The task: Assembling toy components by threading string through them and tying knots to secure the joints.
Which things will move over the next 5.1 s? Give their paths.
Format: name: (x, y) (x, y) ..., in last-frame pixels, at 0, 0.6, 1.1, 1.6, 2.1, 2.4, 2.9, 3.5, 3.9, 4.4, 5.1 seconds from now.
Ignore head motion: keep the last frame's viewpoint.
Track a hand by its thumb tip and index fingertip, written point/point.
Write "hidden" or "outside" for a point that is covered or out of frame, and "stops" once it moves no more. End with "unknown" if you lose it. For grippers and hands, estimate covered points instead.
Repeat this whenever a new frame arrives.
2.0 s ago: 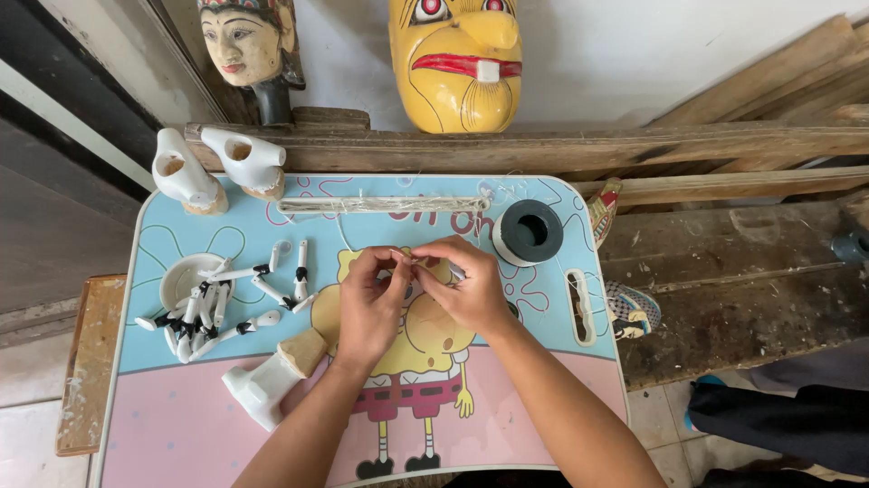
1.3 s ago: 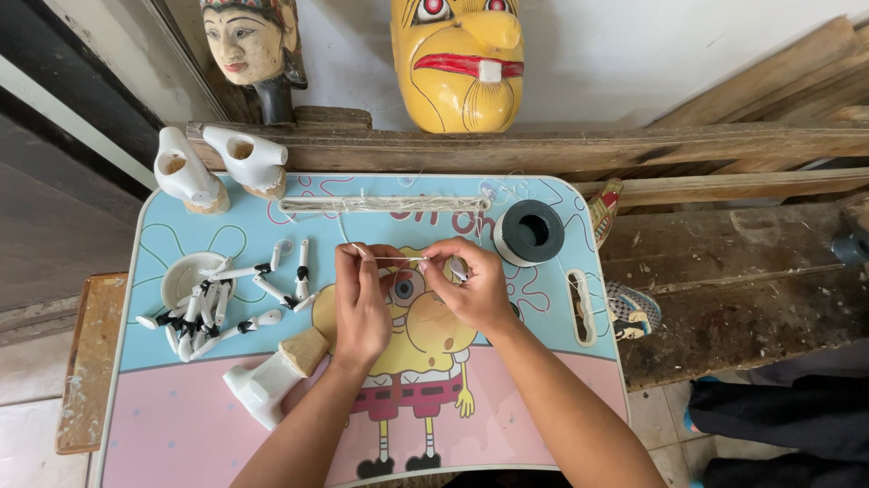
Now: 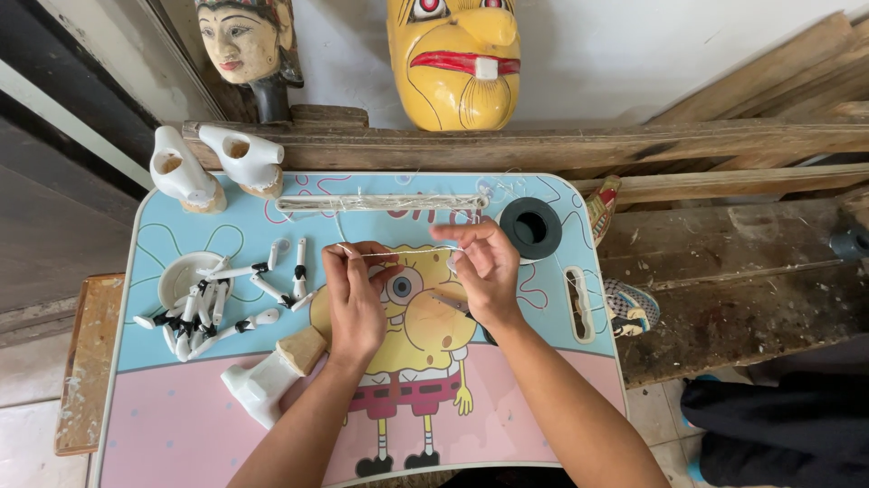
short white string: (403, 252) (404, 243) (426, 259) (415, 263) stops
left hand: (347, 251)/(361, 258) (353, 257)/(355, 251) (421, 264)/(425, 257) (411, 264)/(411, 262) (405, 262)/(407, 265) (402, 262)/(402, 264) (412, 263)/(412, 261) (411, 262)/(408, 264) stops
right hand: (455, 255)/(458, 254) (463, 237)/(463, 231) (433, 261)/(432, 242) (421, 272)/(422, 251) (421, 264)/(418, 258) (425, 262)/(423, 259) (431, 256)/(429, 252) (421, 260)/(418, 254) (418, 266)/(416, 248) (421, 263)/(421, 252) (415, 270)/(412, 252)

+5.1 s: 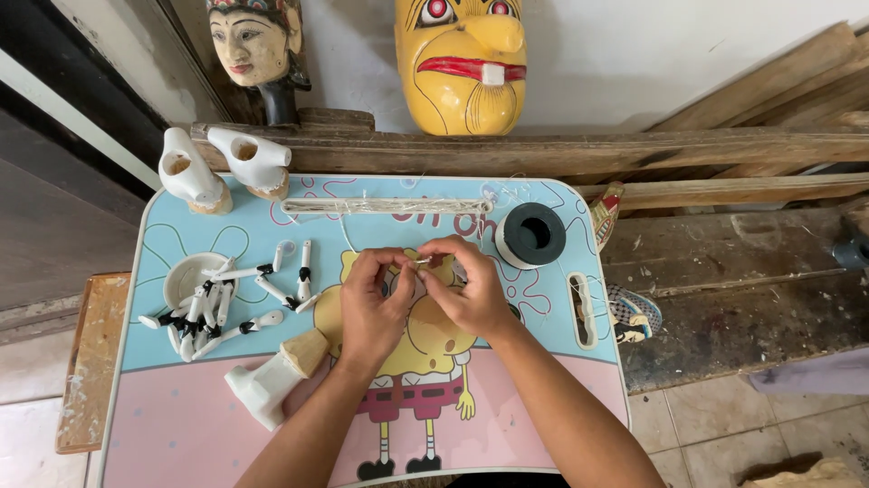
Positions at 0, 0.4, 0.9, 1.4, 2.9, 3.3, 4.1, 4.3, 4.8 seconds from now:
short white string: (421, 262) (420, 259) (421, 258) (423, 258) (423, 255) (417, 257) (432, 244) (429, 247) (415, 250)
left hand: (409, 267)/(408, 263) (408, 266)/(406, 263) (407, 266)/(406, 264) (409, 266)/(406, 263) (406, 266)/(405, 263) (407, 266)/(406, 263) (406, 263)/(407, 259) (399, 260)/(403, 260) (382, 257)/(383, 262)
right hand: (419, 272)/(417, 254) (431, 259)/(425, 255) (436, 256)/(430, 251) (423, 265)/(424, 242) (442, 247)/(440, 241) (428, 256)/(424, 248) (456, 242)/(452, 237) (456, 240)/(451, 235) (465, 234)/(462, 230)

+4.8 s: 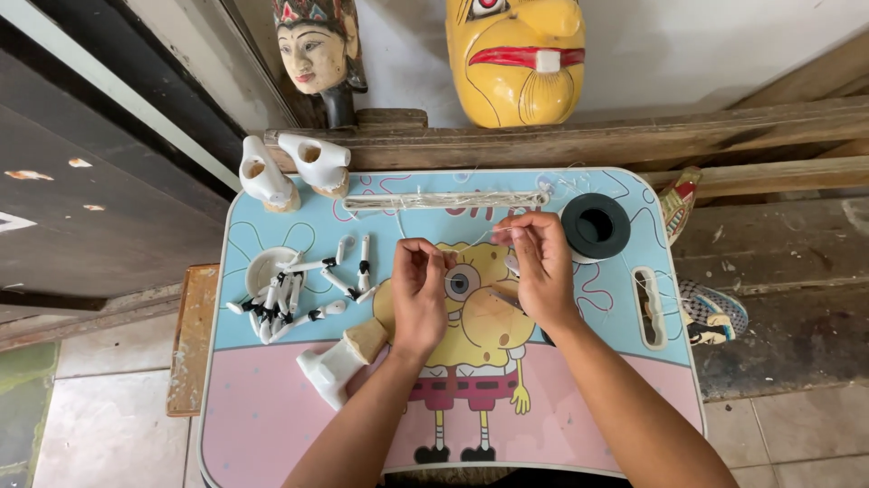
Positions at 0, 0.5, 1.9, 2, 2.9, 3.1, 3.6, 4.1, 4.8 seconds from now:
short white string: (468, 245) (452, 262) (473, 287) (478, 286) hidden hidden hidden hidden hidden
left hand: (436, 252)/(437, 257) (432, 275)/(421, 259) (465, 294)/(473, 269) (465, 294)/(474, 269) (467, 288)/(480, 288) (467, 292)/(482, 289) (467, 286)/(478, 279) (463, 281)/(473, 274) (435, 284)/(424, 242)
right hand: (519, 228)/(516, 225) (532, 228)/(530, 226) (481, 295)/(472, 286) (481, 289)/(473, 289) (608, 297)/(629, 289) (598, 270)/(621, 289) (480, 284)/(472, 252) (479, 297)/(473, 270) (466, 282)/(464, 266)

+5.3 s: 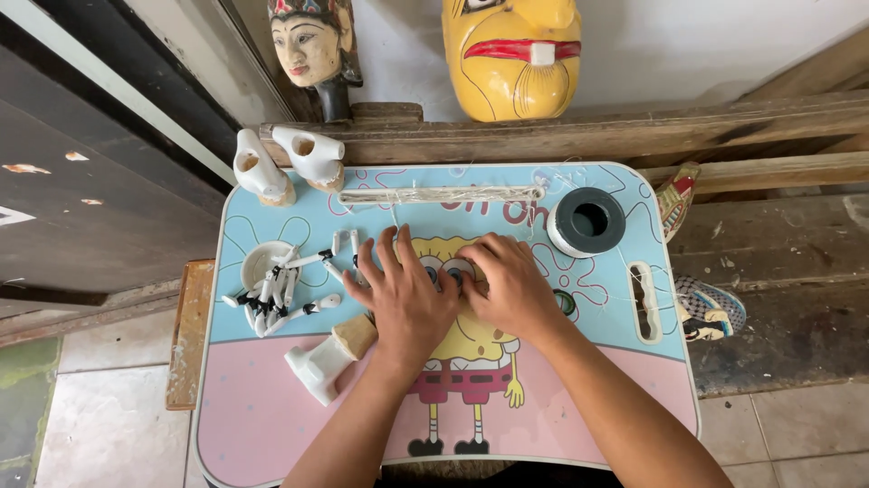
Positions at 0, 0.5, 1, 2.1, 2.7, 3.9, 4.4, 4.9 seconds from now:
straight white puppet arm with black bands: (354, 248) (354, 248) (383, 241) hidden (460, 258) (449, 266) (456, 270) (426, 268)
left hand: (437, 283)/(406, 232) (442, 286)/(411, 230) (447, 283)/(417, 229) (464, 282)/(475, 239) (437, 292)/(464, 236) (449, 262)/(445, 229) (449, 266)/(451, 233) (438, 273)/(449, 250)
right hand: (464, 276)/(461, 260) (464, 275)/(460, 259) (466, 277)/(460, 258) (470, 279)/(470, 259) (473, 268)/(471, 252) (497, 298)/(493, 299) (503, 316)/(504, 315) (481, 272)/(472, 269)

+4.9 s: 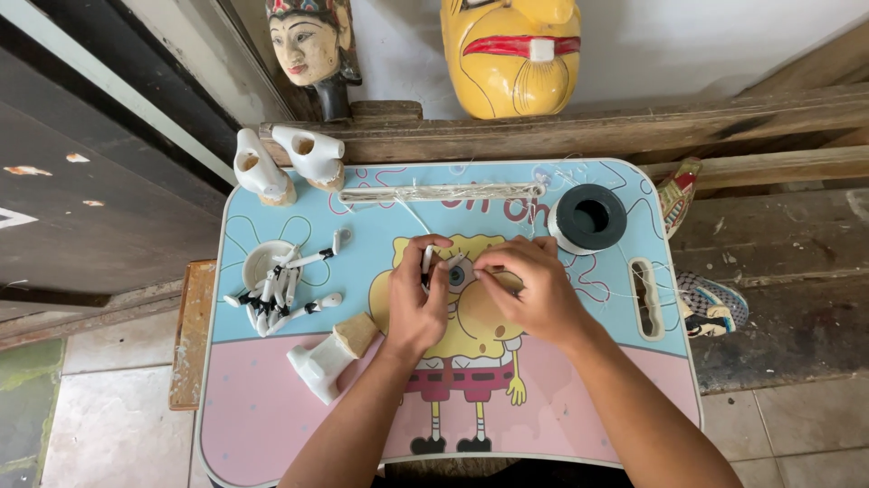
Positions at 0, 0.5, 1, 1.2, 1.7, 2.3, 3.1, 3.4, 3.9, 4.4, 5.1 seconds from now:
straight white puppet arm with black bands: (426, 266) (435, 269) (438, 269) (443, 272) stops
left hand: (438, 270)/(449, 247) (466, 275)/(463, 258) (471, 267)/(464, 256) (475, 268)/(470, 262) (469, 264)/(471, 264) (470, 259)/(472, 260) (469, 261)/(471, 260) (473, 262)/(475, 261) (476, 263)/(479, 261) (475, 264)/(478, 262) (470, 259)/(472, 258)
right hand: (481, 270)/(472, 266) (487, 257)/(483, 252) (497, 248)/(496, 247) (497, 247)/(496, 244) (485, 259)/(480, 260) (486, 256)/(481, 252) (486, 260)/(483, 257) (489, 259)/(487, 255) (489, 259)/(489, 256) (489, 258)/(489, 256) (483, 261)/(478, 254)

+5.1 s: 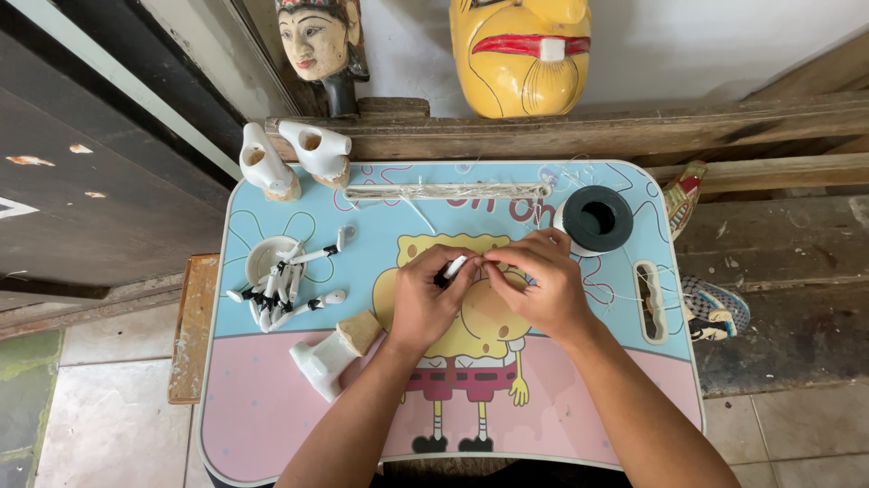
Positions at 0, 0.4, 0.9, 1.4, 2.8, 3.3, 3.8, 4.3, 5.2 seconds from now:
straight white puppet arm with black bands: (451, 270) (450, 270) (451, 270) (448, 268) (446, 265) (446, 259) (468, 262) stops
left hand: (476, 258)/(478, 258) (475, 259)/(477, 260) (477, 260)/(479, 261) (475, 259)/(477, 258) (470, 257)/(473, 263) (449, 257)/(473, 251) (466, 262)/(494, 242) (471, 262)/(494, 250) (476, 262)/(494, 252)

